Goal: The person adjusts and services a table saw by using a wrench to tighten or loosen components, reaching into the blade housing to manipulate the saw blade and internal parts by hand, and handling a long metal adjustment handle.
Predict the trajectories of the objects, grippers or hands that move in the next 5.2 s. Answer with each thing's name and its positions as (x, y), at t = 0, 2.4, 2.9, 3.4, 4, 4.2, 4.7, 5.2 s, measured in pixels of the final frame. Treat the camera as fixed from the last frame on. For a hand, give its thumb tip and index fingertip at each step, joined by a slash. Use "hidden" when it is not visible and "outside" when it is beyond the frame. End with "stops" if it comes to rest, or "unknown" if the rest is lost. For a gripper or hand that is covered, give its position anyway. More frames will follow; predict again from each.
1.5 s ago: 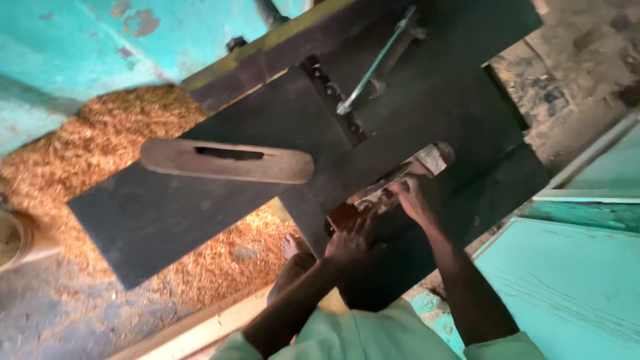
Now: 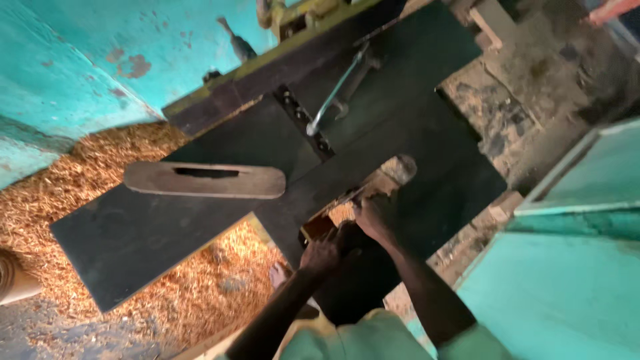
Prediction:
left hand: (357, 252)/(343, 220) (165, 245)/(138, 221) (175, 239)/(165, 218) (146, 257)/(134, 231) (151, 253)/(129, 226) (153, 254)/(130, 226) (171, 259)/(155, 230) (165, 274)/(178, 256)

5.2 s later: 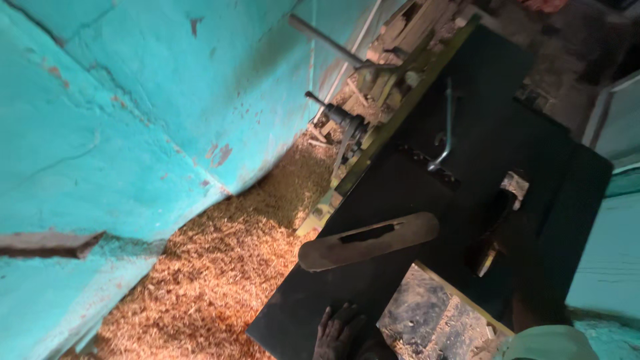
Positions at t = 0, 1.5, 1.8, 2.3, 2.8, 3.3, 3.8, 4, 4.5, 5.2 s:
open-ended steel wrench: (448, 118) (448, 118) (448, 118) (448, 118) (448, 118) (448, 118) (448, 118) (448, 117) (475, 112) (475, 110)
circular saw blade: (497, 220) (488, 219) (481, 217) (475, 218) (476, 216) (479, 216) (481, 219) (486, 218) (491, 212) (498, 209)
left hand: (356, 335)/(360, 314) (507, 250)/(495, 239) (504, 246)/(487, 237) (497, 231)/(479, 232) (487, 223)/(477, 229) (484, 223)/(480, 231) (485, 230)/(477, 239) (491, 225)/(483, 232) (493, 225)/(484, 234) (501, 223)/(491, 232)
right hand: (488, 223)/(495, 220) (499, 217)/(496, 213) (494, 215)/(495, 217) (498, 217)/(492, 219) (485, 181)/(475, 184) (542, 96)/(526, 103) (485, 94)/(470, 89) (486, 93)/(471, 89) (514, 88)/(500, 76) (511, 92)/(499, 82)

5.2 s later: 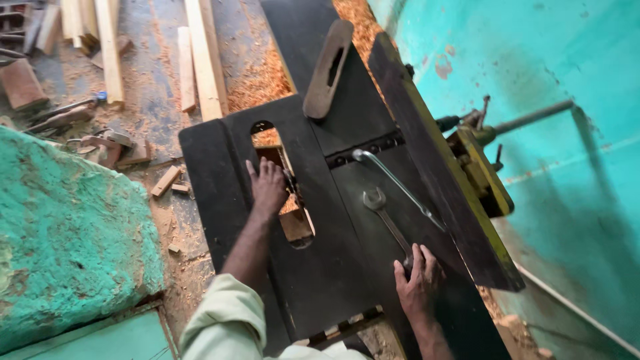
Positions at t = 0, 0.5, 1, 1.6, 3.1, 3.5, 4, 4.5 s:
open-ended steel wrench: (393, 229) (394, 231) (391, 263) (393, 259) (284, 182) (270, 159) (272, 141) (278, 141)
left hand: (279, 181)/(278, 169) (278, 183)/(277, 173) (284, 187)/(284, 180) (278, 182)/(278, 160) (251, 225)/(241, 207) (252, 230)/(239, 211) (254, 227)/(240, 211) (259, 227)/(242, 211)
right hand: (396, 261)/(415, 241) (397, 248)/(406, 239) (386, 250)/(378, 247) (392, 260)/(391, 247) (265, 174)/(269, 164) (243, 140)/(245, 131) (237, 97)/(243, 103) (236, 96)/(241, 106)

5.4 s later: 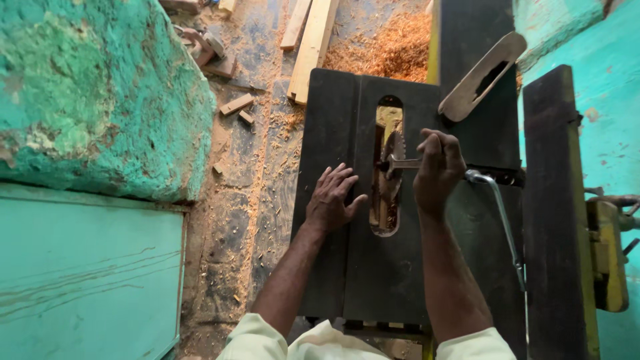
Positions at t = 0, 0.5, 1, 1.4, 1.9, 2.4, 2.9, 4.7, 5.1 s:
open-ended steel wrench: (412, 163) (398, 169) (387, 177) (394, 161) (400, 163) (403, 152) (404, 140) (411, 130) (404, 135)
left hand: (364, 198)/(354, 174) (364, 198)/(354, 175) (362, 201)/(350, 176) (323, 260)/(285, 227) (311, 257)/(285, 236) (298, 255)/(291, 242) (300, 257)/(293, 244) stops
right hand: (433, 135)/(424, 134) (412, 154)/(407, 148) (390, 158)/(390, 151) (402, 128)/(400, 132) (409, 125)/(406, 129) (421, 107)/(414, 113) (423, 83)/(419, 92) (429, 75)/(423, 84) (415, 81)/(410, 83)

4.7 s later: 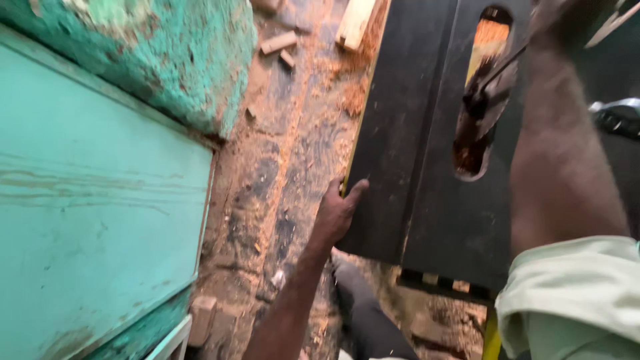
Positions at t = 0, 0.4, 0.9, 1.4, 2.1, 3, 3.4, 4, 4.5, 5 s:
open-ended steel wrench: (518, 54) (520, 49) (532, 36) hidden hidden (505, 205) (393, 212) (357, 201) (306, 184) (251, 105)
L-shaped chrome socket wrench: (622, 106) (622, 106) (622, 106) (622, 106) (622, 106) (542, 175) (389, 219) (354, 208) (309, 192) (254, 113)
left hand: (364, 183)/(355, 179) (368, 183)/(354, 177) (368, 180)/(354, 178) (368, 182)/(347, 173) (410, 153)/(406, 151) (497, 157)/(540, 185) (382, 167)/(394, 191) (345, 158)/(358, 178) (299, 141)/(297, 173) (261, 68)/(267, 88)
right hand: outside outside outside (487, 1)/(474, 13) (445, 73)/(422, 73) (561, 179)/(548, 162) (601, 98)/(603, 98) (522, 88)/(520, 97) (512, 65)/(514, 77) (499, 201)/(503, 207)

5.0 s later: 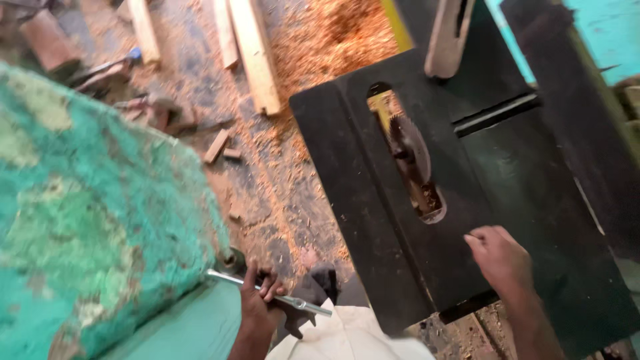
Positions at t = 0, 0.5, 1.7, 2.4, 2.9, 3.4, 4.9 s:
open-ended steel wrench: (265, 295) (261, 279) (142, 80) outside (22, 16) (12, 14) outside
L-shaped chrome socket wrench: (268, 293) (263, 281) (145, 79) outside (32, 17) (15, 11) outside
oval slotted wooden insert plate: (452, 30) (452, 30) hidden outside outside outside hidden
left hand: (251, 261)/(265, 272) (250, 245)/(263, 258) (125, 58)/(139, 61) outside (6, 11)/(26, 13) (4, 14)/(17, 13) outside
right hand: (470, 238)/(476, 236) (442, 197)/(451, 191) unknown

